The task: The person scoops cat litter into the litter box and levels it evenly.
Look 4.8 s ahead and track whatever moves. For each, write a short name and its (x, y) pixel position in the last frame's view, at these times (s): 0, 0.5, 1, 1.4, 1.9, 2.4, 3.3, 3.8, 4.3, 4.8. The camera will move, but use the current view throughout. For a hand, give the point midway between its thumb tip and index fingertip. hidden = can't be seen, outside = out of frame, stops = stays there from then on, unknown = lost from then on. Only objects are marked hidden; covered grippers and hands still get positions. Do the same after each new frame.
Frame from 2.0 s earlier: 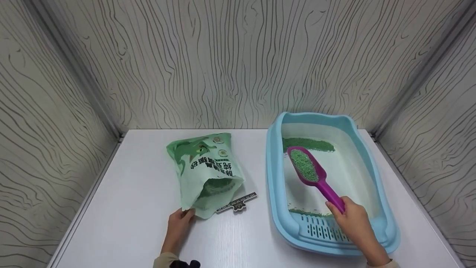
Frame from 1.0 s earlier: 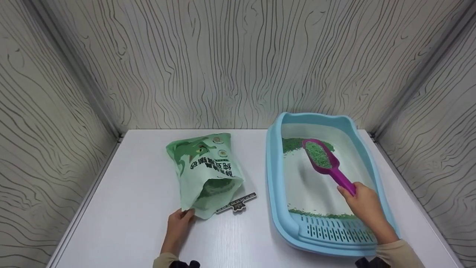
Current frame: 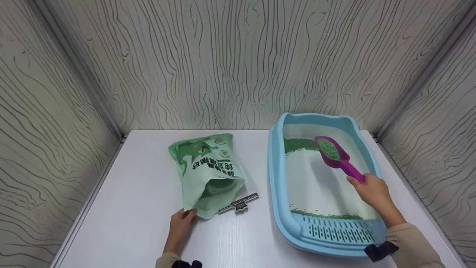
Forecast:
right hand: (358, 188) (360, 180) (357, 178) (357, 177) (357, 177) (358, 177) (359, 175) (357, 176) (354, 174) (347, 171)

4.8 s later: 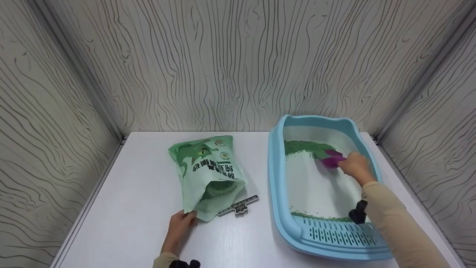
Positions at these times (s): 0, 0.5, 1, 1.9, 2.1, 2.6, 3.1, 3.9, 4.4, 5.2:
purple plastic scoop: (333, 160) (325, 158) (320, 158) (303, 159) (297, 159) (304, 159) (326, 161) (347, 163) (349, 162) (316, 157)
right hand: (347, 174) (340, 173) (334, 171) (318, 171) (313, 170) (320, 169) (342, 174) (361, 175) (365, 174) (331, 172)

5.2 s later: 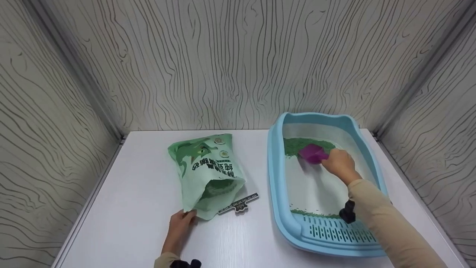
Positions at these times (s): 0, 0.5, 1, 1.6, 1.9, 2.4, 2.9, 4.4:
purple plastic scoop: (315, 155) (314, 156) (309, 161) (310, 166) (311, 171) (314, 181) (316, 181) (274, 195)
right hand: (331, 169) (331, 171) (329, 180) (331, 190) (334, 197) (338, 209) (341, 210) (301, 222)

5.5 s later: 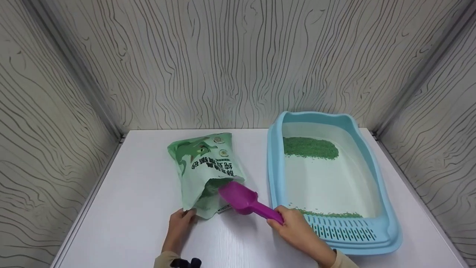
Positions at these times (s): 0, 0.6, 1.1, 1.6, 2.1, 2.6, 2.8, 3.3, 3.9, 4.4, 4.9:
purple plastic scoop: (248, 203) (238, 206) (230, 209) (225, 212) (217, 208) (211, 202) (210, 201) (211, 195) (215, 197) (216, 199) (223, 202)
right hand: (274, 226) (263, 228) (255, 230) (250, 231) (239, 230) (229, 222) (226, 220) (223, 214) (231, 220) (230, 221) (238, 225)

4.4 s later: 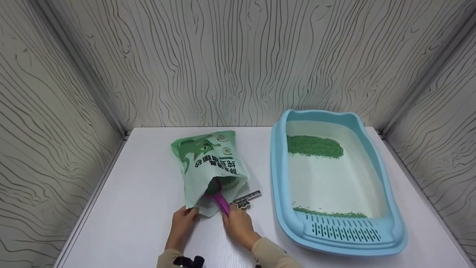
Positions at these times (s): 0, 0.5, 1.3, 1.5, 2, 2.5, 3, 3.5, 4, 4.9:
purple plastic scoop: (219, 197) (226, 201) (235, 206) (238, 209) (240, 214) (241, 211) (241, 213) (247, 208) (252, 201) (268, 187)
right hand: (232, 220) (241, 224) (258, 239) (262, 243) (268, 250) (269, 246) (271, 248) (276, 241) (281, 235) (295, 222)

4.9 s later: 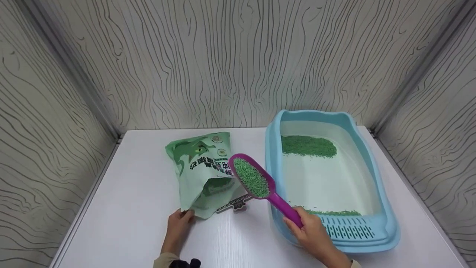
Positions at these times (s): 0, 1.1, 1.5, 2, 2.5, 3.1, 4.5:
purple plastic scoop: (263, 188) (298, 166) (310, 160) (312, 158) (323, 152) (334, 152) (346, 164)
right hand: (290, 222) (321, 202) (332, 195) (336, 190) (345, 182) (354, 180) (363, 188)

